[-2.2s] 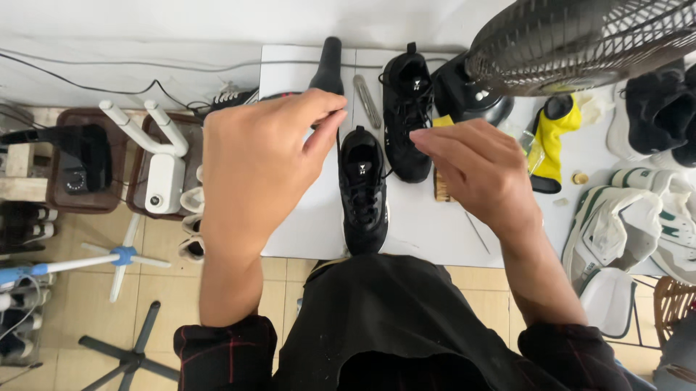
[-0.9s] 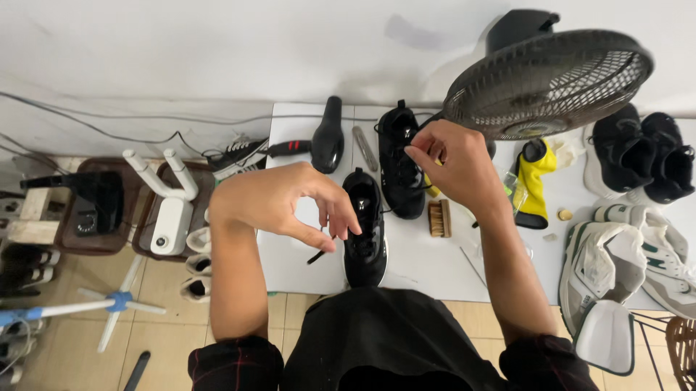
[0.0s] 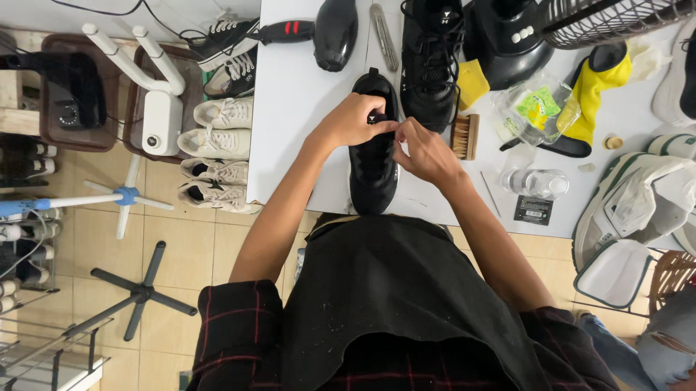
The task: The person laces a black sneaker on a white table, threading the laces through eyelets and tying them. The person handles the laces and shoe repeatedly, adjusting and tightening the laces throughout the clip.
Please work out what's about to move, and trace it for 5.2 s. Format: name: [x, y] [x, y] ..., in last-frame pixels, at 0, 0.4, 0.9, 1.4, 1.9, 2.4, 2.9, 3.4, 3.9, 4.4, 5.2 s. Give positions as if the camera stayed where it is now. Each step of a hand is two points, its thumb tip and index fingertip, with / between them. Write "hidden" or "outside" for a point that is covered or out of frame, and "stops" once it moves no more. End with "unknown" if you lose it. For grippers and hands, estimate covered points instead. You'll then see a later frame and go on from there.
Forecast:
black shoelace: [375, 152] [376, 150] [373, 154] [372, 144] [377, 128] [382, 129] [379, 130] [370, 146] [376, 148] [375, 147] [435, 90]
black sneaker: [373, 147] [375, 139] [374, 131] [375, 130] [375, 130] [375, 130] [375, 130] [371, 132] [376, 136] [376, 142] [376, 142]
left hand: [397, 123]/[374, 124] [398, 119]/[380, 126] [348, 128]/[347, 133] [301, 143]/[315, 150] [367, 9]/[358, 47] outside [431, 34]/[406, 2] [349, 125]/[344, 121] [343, 125]/[346, 134] [340, 136]/[343, 145] [415, 72]/[423, 93]
right hand: [394, 141]/[400, 141] [405, 137]/[406, 137] [374, 120]/[383, 123] [390, 141]/[398, 112] [465, 71]/[448, 70] outside outside [378, 109]/[375, 102] [370, 113]/[372, 120] [396, 120]/[407, 113] [452, 74]/[483, 40]

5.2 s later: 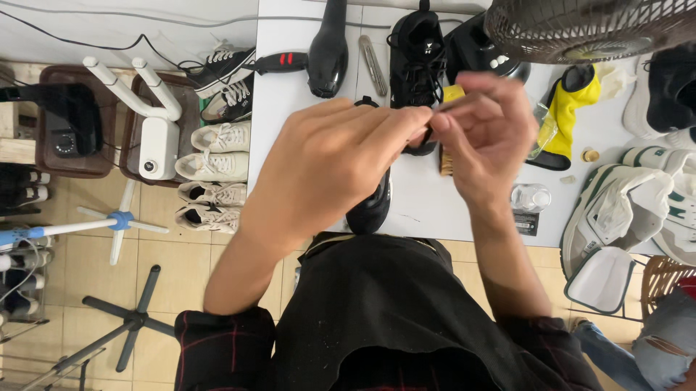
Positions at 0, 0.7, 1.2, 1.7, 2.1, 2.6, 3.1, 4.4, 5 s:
black shoelace: [419, 125] [402, 117] [383, 145] [368, 165] [368, 165] [371, 163] [370, 156] stops
left hand: [400, 114]/[408, 133] [394, 118]/[396, 116] [374, 133]/[373, 138] [309, 178]/[298, 176] [342, 153]/[346, 146] [346, 142]/[355, 142] [377, 165]/[374, 131] [367, 146]/[365, 134] [371, 140]/[365, 134]
right hand: [433, 112]/[457, 84] [405, 100]/[453, 45] [377, 154]/[394, 152] [429, 160]/[460, 126] [389, 154]/[394, 157] [412, 133]/[401, 141] [371, 141]/[368, 142] [372, 133]/[369, 149] [373, 137]/[375, 132]

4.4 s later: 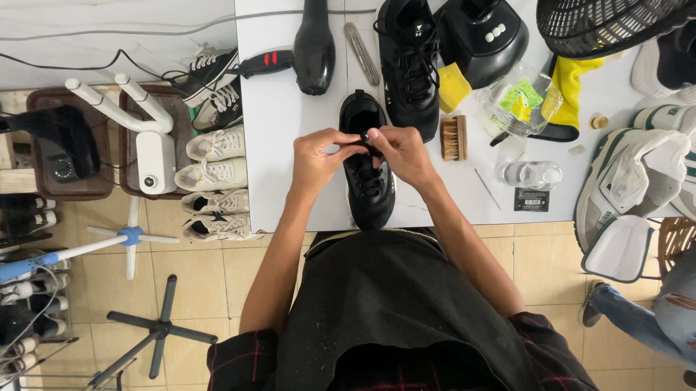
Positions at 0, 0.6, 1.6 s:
left hand: [364, 147]/[360, 135] [366, 138]/[359, 133] [325, 144]/[323, 146]
right hand: [367, 132]/[365, 148] [368, 137]/[370, 132] [403, 155]/[409, 158]

